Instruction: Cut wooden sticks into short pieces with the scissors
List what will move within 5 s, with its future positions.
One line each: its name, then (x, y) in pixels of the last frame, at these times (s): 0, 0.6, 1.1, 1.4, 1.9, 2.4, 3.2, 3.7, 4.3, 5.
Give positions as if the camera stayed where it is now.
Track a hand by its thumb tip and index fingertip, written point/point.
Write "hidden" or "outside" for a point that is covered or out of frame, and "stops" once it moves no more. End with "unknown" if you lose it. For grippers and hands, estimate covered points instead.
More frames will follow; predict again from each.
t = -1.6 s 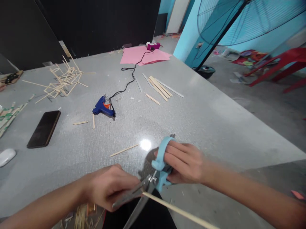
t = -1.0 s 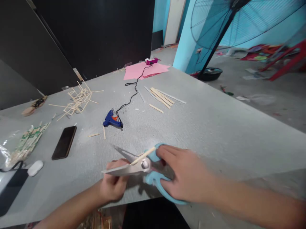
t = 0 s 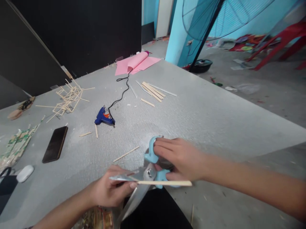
light blue scissors: (150, 172) (147, 165) (146, 170) (153, 178) (154, 178) (155, 177) (156, 174) stops
long wooden stick: (140, 144) (148, 156) (152, 183) (155, 205) (165, 205) (165, 197) (165, 199) (164, 202) (167, 201) (172, 197)
right hand: (162, 164)/(160, 162) (157, 171)/(163, 167) (155, 166)/(158, 166) (159, 164)/(155, 164) (159, 167)/(159, 165) unknown

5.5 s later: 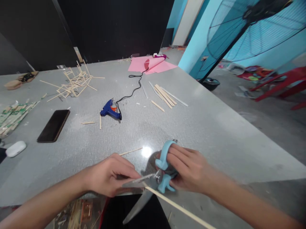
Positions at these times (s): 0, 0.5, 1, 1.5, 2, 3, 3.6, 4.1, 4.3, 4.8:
light blue scissors: (158, 176) (157, 179) (159, 179) (157, 179) (159, 174) (159, 185) (160, 185) (161, 188) (162, 188) (162, 185)
long wooden stick: (176, 206) (170, 209) (170, 208) (162, 208) (173, 204) (156, 210) (155, 207) (155, 209) (157, 210) (158, 207)
left hand: (143, 190)/(144, 196) (143, 188)/(141, 199) (143, 187)/(142, 199) (142, 188)/(151, 191) (143, 186)/(148, 188) (142, 194)/(151, 194) (143, 193)/(147, 193) (144, 197)/(154, 197) (144, 197)/(154, 197) (143, 192)/(156, 193)
right hand: (167, 164)/(163, 164) (167, 164)/(162, 165) (164, 166)/(162, 166) (166, 167)/(162, 166) (170, 164)/(165, 165) (165, 168)/(165, 167) (168, 166)/(168, 167) (165, 164)/(170, 167) (168, 164)/(171, 168) (166, 162)/(168, 163)

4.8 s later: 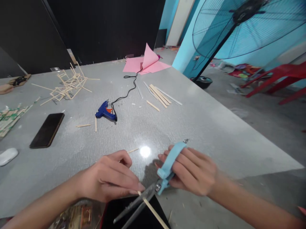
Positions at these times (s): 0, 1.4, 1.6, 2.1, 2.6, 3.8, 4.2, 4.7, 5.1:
light blue scissors: (158, 186) (157, 183) (158, 181) (157, 184) (157, 183) (176, 133) (170, 133) stops
long wooden stick: (153, 211) (160, 211) (164, 210) (159, 213) (163, 212) (152, 172) (140, 164) (144, 185) (142, 188)
left hand: (138, 196)/(151, 195) (139, 194)/(146, 196) (138, 189)/(147, 193) (140, 193)/(147, 198) (140, 191)/(146, 197) (130, 168)/(139, 167) (131, 168)/(132, 167) (131, 185)/(135, 184) (132, 189)/(138, 188)
right hand: (162, 162)/(164, 164) (162, 168)/(162, 162) (164, 166)/(162, 162) (161, 167)/(160, 160) (164, 164)/(162, 163) (188, 138)/(194, 142) (147, 167)/(153, 174) (145, 192)/(153, 200) (145, 197)/(148, 201)

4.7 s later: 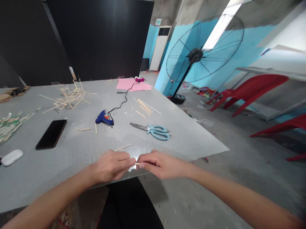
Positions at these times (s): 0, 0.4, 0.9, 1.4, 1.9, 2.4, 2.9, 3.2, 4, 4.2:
long wooden stick: (137, 163) (136, 163) (114, 145) (96, 131) hidden hidden hidden (109, 129) (117, 135) (116, 135)
thin wooden stick: (123, 148) (123, 148) (123, 148) (123, 148) (121, 147) (87, 120) (98, 125) (109, 129) (117, 135) (116, 135)
short wooden stick: (96, 128) (96, 128) (96, 128) (96, 128) (96, 128) (96, 128) (103, 129) (110, 130) (117, 135) (116, 135)
wooden stick piece: hidden hidden hidden (140, 123) (140, 116) (137, 122) (137, 123) (131, 124) (130, 131) (129, 131)
left hand: (129, 164)/(131, 166) (130, 165)/(134, 165) (110, 137)/(111, 147) (112, 135)/(105, 145) (117, 150)/(115, 150) (92, 123)/(92, 127) unknown
right hand: (138, 166)/(144, 173) (139, 166)/(140, 173) (127, 124)/(136, 134) (136, 116)/(142, 128) (138, 113)/(144, 124) (133, 117)/(138, 127) (133, 116)/(137, 128) (123, 126)/(120, 124) (117, 136)/(117, 138) (118, 136)/(116, 137)

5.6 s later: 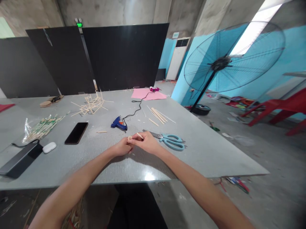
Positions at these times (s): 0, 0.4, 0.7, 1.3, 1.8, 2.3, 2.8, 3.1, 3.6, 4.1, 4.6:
long wooden stick: (129, 139) (134, 143) (133, 139) (128, 138) (121, 136) (123, 134) (122, 134) (120, 134) (118, 135) (124, 137) (125, 136)
thin wooden stick: (129, 139) (133, 143) (132, 139) (128, 138) (121, 136) (123, 134) (122, 134) (120, 134) (118, 135) (124, 137) (125, 136)
short wooden stick: (129, 139) (132, 143) (131, 139) (130, 139) (124, 136) (125, 134) (124, 135) (123, 134) (120, 134) (125, 136) (125, 136)
wooden stick piece: (140, 135) (143, 131) (143, 130) (151, 110) (143, 118) (136, 126) hidden hidden hidden hidden hidden
left hand: (135, 148)/(135, 151) (136, 138)/(137, 140) (135, 136)/(135, 139) (134, 136)/(134, 138) (130, 135)/(130, 137) (129, 136)/(129, 136) (129, 137)/(129, 137) (130, 135)/(129, 136) (127, 133)/(127, 133) (130, 138)/(130, 138) (129, 139)/(128, 142)
right hand: (129, 140)/(130, 143) (133, 132)/(135, 136) (141, 124)/(138, 128) (147, 116)/(148, 118) (128, 134)/(129, 136) (138, 122)/(138, 124) (154, 118)/(154, 118) (148, 109)/(153, 116) (132, 122)/(134, 134) (125, 132)/(126, 134) (125, 132)/(126, 134)

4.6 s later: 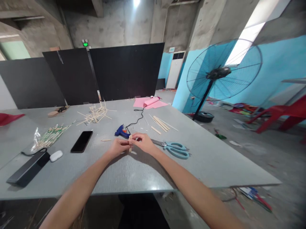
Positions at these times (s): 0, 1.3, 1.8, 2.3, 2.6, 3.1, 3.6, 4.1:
long wooden stick: (131, 143) (128, 143) (123, 143) (123, 143) (123, 143) (127, 142) stops
thin wooden stick: (131, 143) (128, 143) (123, 143) (123, 143) (123, 143) (127, 142) stops
short wooden stick: (131, 143) (128, 143) (123, 143) (123, 143) (123, 143) (127, 142) stops
left hand: (133, 147)/(132, 150) (124, 144)/(123, 148) (122, 136)/(125, 126) (141, 156)/(148, 142) (137, 154)/(140, 137) (132, 145)/(137, 139) (127, 144)/(129, 135) (125, 145)/(127, 136)
right hand: (129, 140)/(130, 142) (133, 144)/(132, 143) (133, 141)/(128, 139) (130, 153)/(130, 154) (138, 142)/(135, 148) (146, 130)/(142, 129) (136, 139)/(133, 137) (135, 140)/(132, 139)

